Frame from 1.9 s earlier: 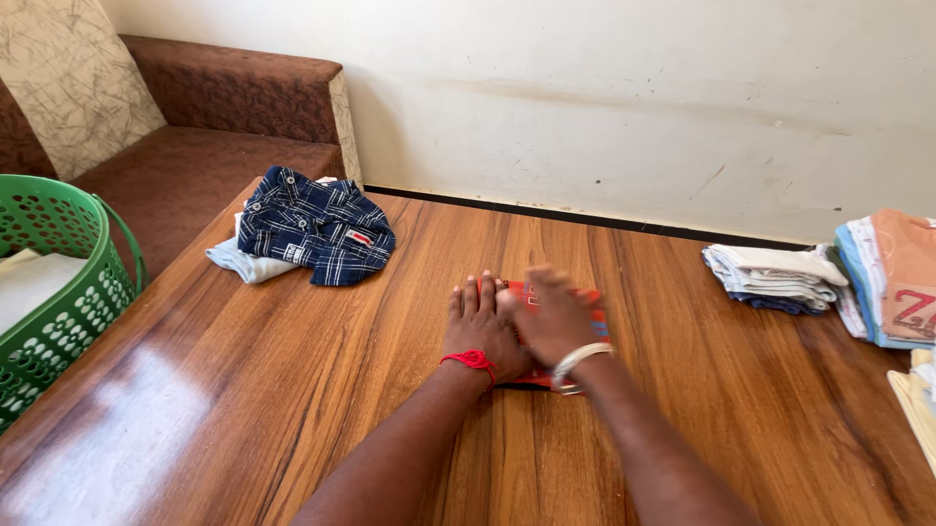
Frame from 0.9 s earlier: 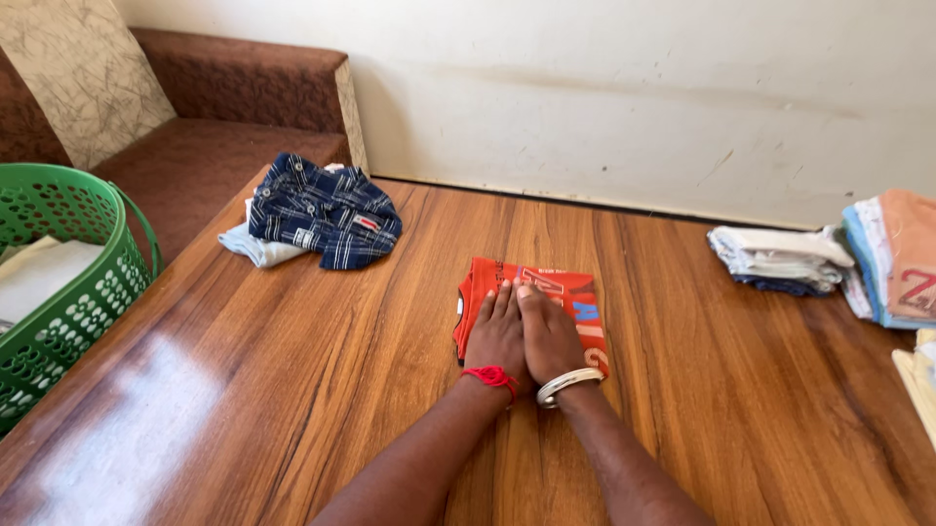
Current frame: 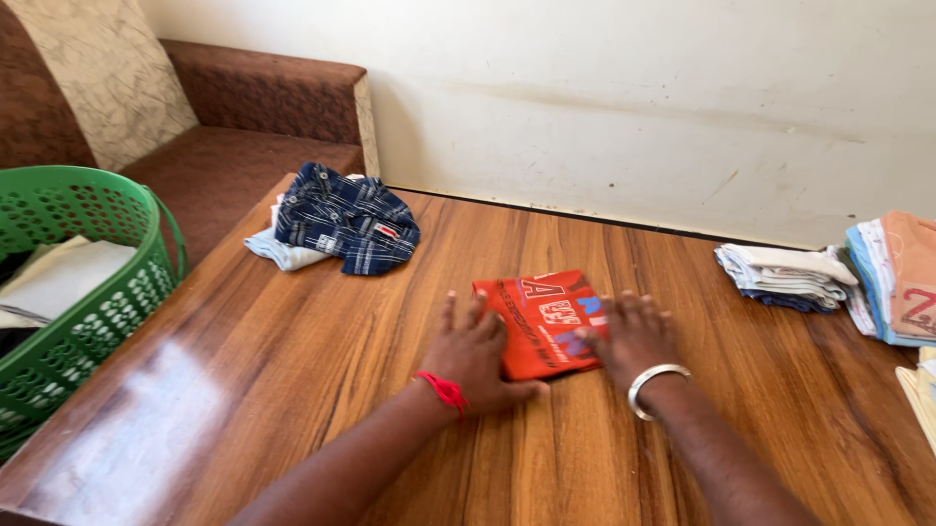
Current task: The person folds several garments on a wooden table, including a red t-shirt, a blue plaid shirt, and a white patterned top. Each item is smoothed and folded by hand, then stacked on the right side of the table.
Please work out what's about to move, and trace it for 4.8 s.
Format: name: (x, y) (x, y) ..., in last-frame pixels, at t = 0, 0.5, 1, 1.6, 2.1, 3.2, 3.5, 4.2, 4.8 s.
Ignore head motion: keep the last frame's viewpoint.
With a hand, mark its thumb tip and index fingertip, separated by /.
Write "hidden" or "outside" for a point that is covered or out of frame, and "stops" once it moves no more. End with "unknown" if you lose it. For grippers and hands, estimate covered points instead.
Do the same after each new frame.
red and black printed t-shirt: (538, 324) (550, 330) (558, 338) (552, 333) (549, 335) (556, 335) (557, 336) (551, 330) (544, 341)
left hand: (543, 394)/(493, 324) (562, 305)/(575, 278) (566, 328)/(523, 282) (551, 319)/(543, 275) (543, 330)/(499, 273) (551, 392)/(509, 302) (558, 349)/(526, 288) (542, 335)/(516, 286) (513, 301)/(504, 283)
right hand: (581, 329)/(608, 295) (558, 320)/(573, 292) (570, 329)/(625, 287) (533, 307)/(562, 277) (581, 323)/(612, 289) (585, 360)/(620, 311) (574, 343)/(600, 305) (559, 346)/(588, 305) (584, 307)/(587, 287)

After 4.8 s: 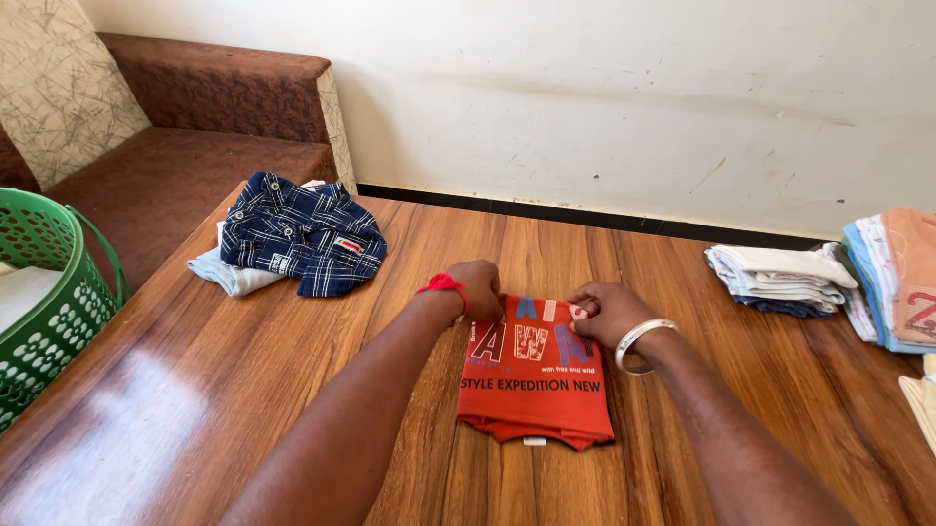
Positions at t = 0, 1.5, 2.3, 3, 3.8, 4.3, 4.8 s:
red and black printed t-shirt: (534, 365) (555, 338) (553, 346) (550, 347) (556, 343) (555, 340) (547, 339)
left hand: (498, 321)/(489, 300) (550, 351)/(552, 324) (505, 296)/(489, 298) (496, 299)/(486, 302) (490, 301)/(493, 287) (486, 318)/(486, 281) (527, 312)/(532, 288)
right hand: (576, 324)/(579, 301) (571, 345)/(558, 317) (614, 307)/(622, 299) (599, 302)/(606, 293) (495, 294)/(519, 306) (488, 293)/(500, 299) (564, 307)/(568, 282)

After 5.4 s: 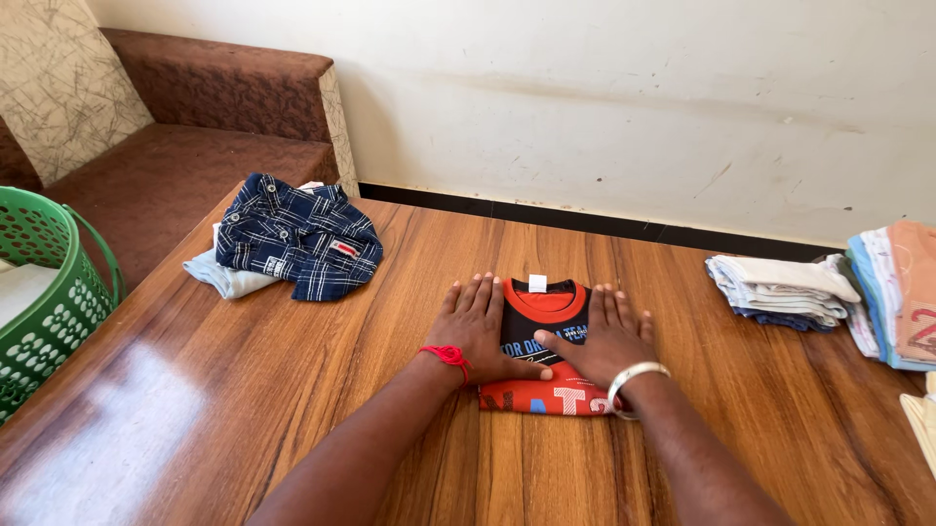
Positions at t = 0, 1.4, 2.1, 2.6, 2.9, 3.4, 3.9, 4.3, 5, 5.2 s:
left hand: (550, 380)/(493, 277) (570, 388)/(547, 314) (563, 401)/(514, 302) (551, 388)/(487, 305) (553, 328)/(528, 286) (543, 344)/(526, 288) (547, 358)/(479, 277) (530, 340)/(477, 270) (518, 350)/(486, 341) (557, 391)/(505, 377)
right hand: (540, 335)/(599, 286) (566, 333)/(583, 297) (535, 335)/(561, 308) (565, 343)/(608, 307) (566, 343)/(611, 306) (521, 318)/(527, 285) (590, 326)/(631, 294) (519, 331)/(540, 300) (592, 344)/(598, 323) (587, 348)/(603, 333)

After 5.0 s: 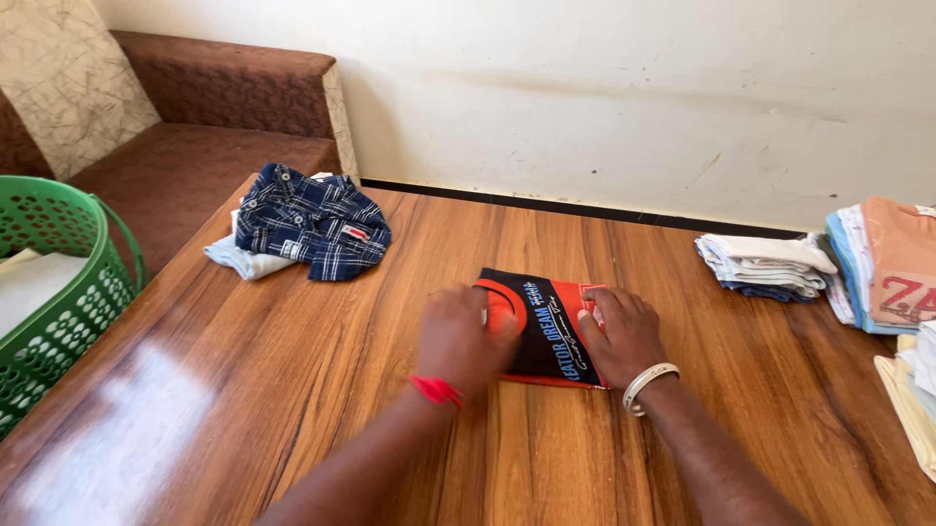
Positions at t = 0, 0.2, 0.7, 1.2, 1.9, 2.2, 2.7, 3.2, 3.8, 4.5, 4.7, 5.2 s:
red and black printed t-shirt: (544, 327) (546, 326) (537, 335) (536, 332) (535, 323) (547, 314) (628, 297) (918, 247) outside outside outside (933, 254)
left hand: (515, 318)/(485, 312) (553, 356)/(504, 345) (491, 292)/(463, 276) (497, 301)/(476, 287) (526, 276)/(527, 278) (530, 262)/(551, 264) (594, 235)/(623, 243) (885, 168)/(913, 180) (920, 183)/(933, 195) (908, 298)/(906, 182) (895, 300)/(897, 190) (878, 304)/(890, 197)
right hand: (585, 315)/(590, 296) (580, 317)/(595, 304) (569, 329)/(591, 318) (558, 339)/(585, 318) (555, 338)/(586, 316) (602, 306)/(589, 276) (689, 290)/(683, 269) outside outside outside (934, 307)/outside outside

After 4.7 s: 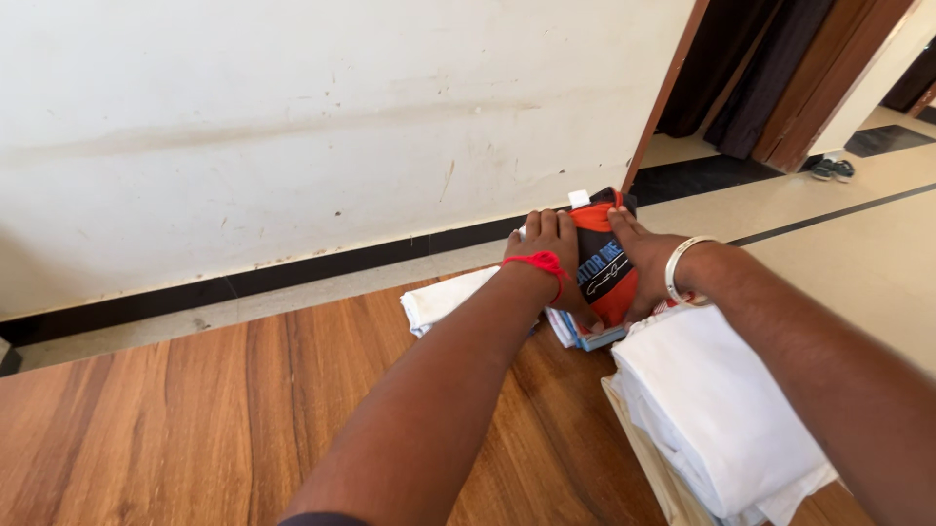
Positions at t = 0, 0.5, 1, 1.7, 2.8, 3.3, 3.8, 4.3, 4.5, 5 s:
blue plaid shirt: outside outside outside outside outside outside outside outside outside (256, 453)
left hand: (594, 338)/(557, 211) (584, 343)/(557, 218) (528, 349)/(454, 234) (534, 316)/(503, 248) (495, 296)/(465, 255) outside outside outside outside outside
right hand: (627, 330)/(615, 208) (657, 284)/(637, 278) (639, 270)/(648, 236) (517, 263)/(559, 214) (507, 269)/(542, 231) (118, 521)/(133, 518) outside outside outside (209, 510)/(215, 507)

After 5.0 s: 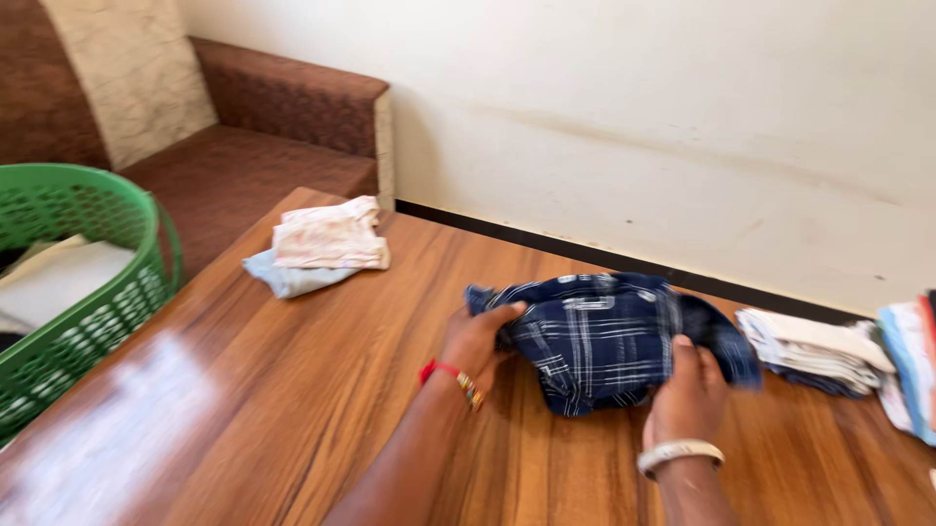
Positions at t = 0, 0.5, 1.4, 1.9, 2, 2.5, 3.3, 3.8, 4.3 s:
blue plaid shirt: (607, 339) (563, 358) (562, 361) (561, 356) (559, 354) (544, 345) (519, 339) (531, 347) (563, 371)
left hand: (517, 302)/(515, 296) (494, 338)/(457, 296) (523, 370)/(548, 337) (440, 329)/(456, 335) (429, 321)/(445, 328) (390, 305)/(374, 294) (533, 318)/(489, 303) (524, 312)/(480, 314) (548, 363)/(486, 302)
right hand: (677, 336)/(670, 339) (632, 355)/(666, 339) (586, 384)/(578, 325) (619, 310)/(616, 321) (648, 299)/(638, 306) (620, 368)/(650, 344) (650, 412)/(652, 395) (655, 360)/(659, 367) (703, 415)/(732, 390)

